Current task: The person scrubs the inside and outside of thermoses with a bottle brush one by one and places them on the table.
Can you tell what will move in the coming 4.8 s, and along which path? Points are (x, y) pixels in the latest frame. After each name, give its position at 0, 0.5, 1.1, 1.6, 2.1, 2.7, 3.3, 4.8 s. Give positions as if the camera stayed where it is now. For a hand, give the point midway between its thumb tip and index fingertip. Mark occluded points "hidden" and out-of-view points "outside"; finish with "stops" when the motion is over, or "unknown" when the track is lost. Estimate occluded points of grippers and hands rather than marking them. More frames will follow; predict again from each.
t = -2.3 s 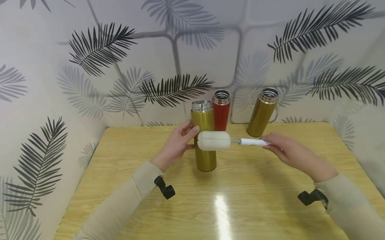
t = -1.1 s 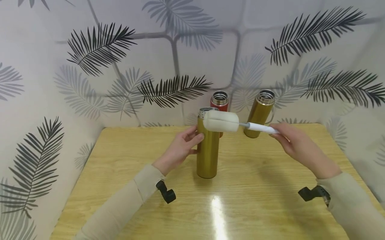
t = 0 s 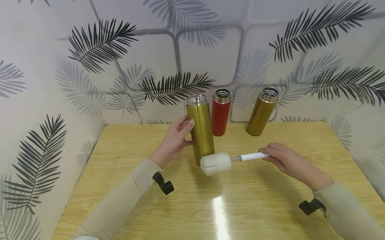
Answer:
tall gold thermos: (202, 132) (207, 140) (209, 142) (202, 133) (203, 135) (206, 141) stops
white sponge bottle brush: (240, 158) (247, 135) (248, 128) (240, 146) (242, 149) (246, 133) (247, 131) (247, 123)
left hand: (196, 119) (201, 123) (205, 128) (198, 121) (198, 122) (202, 129) stops
right hand: (257, 153) (264, 138) (263, 134) (256, 146) (258, 148) (263, 138) (261, 136) (263, 130)

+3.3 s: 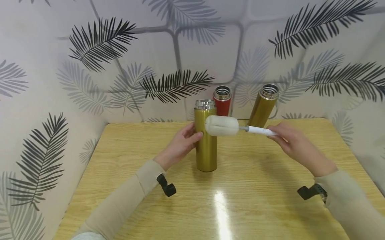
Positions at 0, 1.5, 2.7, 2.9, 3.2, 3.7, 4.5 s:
tall gold thermos: (206, 138) (204, 137) (202, 127) (204, 131) (205, 137) (207, 137) (201, 125)
white sponge bottle brush: (247, 129) (247, 120) (243, 139) (246, 133) (248, 127) (249, 122) (242, 150)
left hand: (203, 125) (202, 127) (197, 119) (199, 123) (202, 127) (204, 127) (196, 120)
right hand: (261, 133) (263, 127) (260, 141) (262, 136) (264, 130) (263, 129) (259, 147)

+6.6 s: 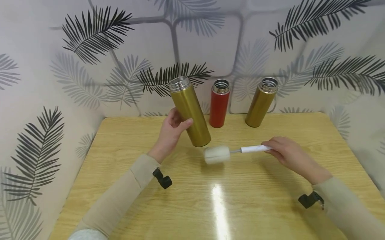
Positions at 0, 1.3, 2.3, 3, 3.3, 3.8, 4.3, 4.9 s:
tall gold thermos: (190, 113) (196, 113) (198, 113) (198, 113) (182, 112) (138, 113) (115, 114) (110, 119)
white sponge bottle brush: (242, 150) (236, 137) (230, 137) (227, 142) (232, 143) (241, 143) (246, 143) (248, 143)
left hand: (191, 113) (197, 117) (199, 117) (197, 117) (184, 115) (145, 115) (123, 115) (118, 118)
right hand: (259, 146) (254, 139) (249, 138) (246, 141) (250, 143) (259, 145) (265, 145) (266, 146)

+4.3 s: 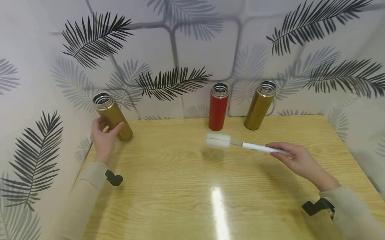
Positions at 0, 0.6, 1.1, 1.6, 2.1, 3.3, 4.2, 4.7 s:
tall gold thermos: (114, 118) (109, 122) stops
white sponge bottle brush: (245, 146) (247, 146) (246, 147) (248, 142) (256, 143) (266, 144) (264, 145) (270, 146)
red thermos: (218, 108) (218, 108) (218, 108) (218, 108) (218, 108) (218, 108) (217, 111) (215, 122)
left hand: (122, 119) (118, 122) (115, 122) (131, 119) (173, 112) (212, 97) (219, 101) (215, 111)
right hand: (264, 148) (265, 149) (264, 149) (266, 147) (275, 146) (284, 148) (284, 143) (292, 140)

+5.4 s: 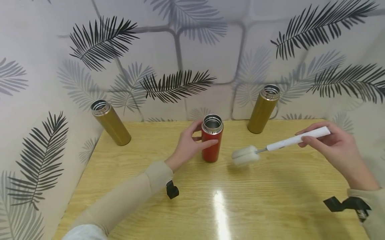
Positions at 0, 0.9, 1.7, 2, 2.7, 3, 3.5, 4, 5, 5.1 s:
white sponge bottle brush: (275, 145) (278, 129) (267, 106) (255, 110) (241, 114) (237, 113) (245, 113) (246, 120) (241, 128) (240, 127)
red thermos: (211, 140) (211, 151) (212, 152) (212, 152) (212, 152) (212, 152) (210, 150) (207, 141) stops
left hand: (213, 129) (212, 140) (212, 140) (212, 139) (212, 140) (213, 140) (213, 140) (211, 140) (212, 143) (212, 143)
right hand: (297, 134) (301, 111) (305, 92) (286, 91) (256, 96) (247, 94) (262, 94) (267, 105) (262, 115) (262, 116)

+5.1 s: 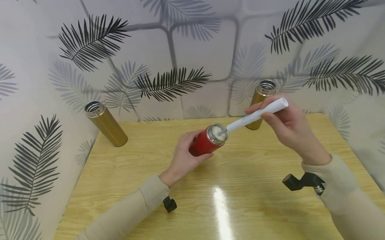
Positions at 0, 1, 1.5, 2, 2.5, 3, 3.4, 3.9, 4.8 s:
white sponge bottle brush: (235, 125) (227, 131) (229, 131) (231, 130) (234, 128) (231, 130) (234, 129) (241, 126) (259, 117)
red thermos: (205, 141) (210, 138) (211, 135) (211, 137) (211, 140) (214, 138) (210, 139) (207, 139) (203, 139)
left hand: (209, 141) (213, 138) (214, 136) (213, 138) (213, 139) (216, 139) (213, 139) (210, 139) (208, 138)
right hand: (256, 113) (232, 128) (236, 124) (249, 113) (254, 110) (240, 119) (256, 110) (267, 108) (290, 97)

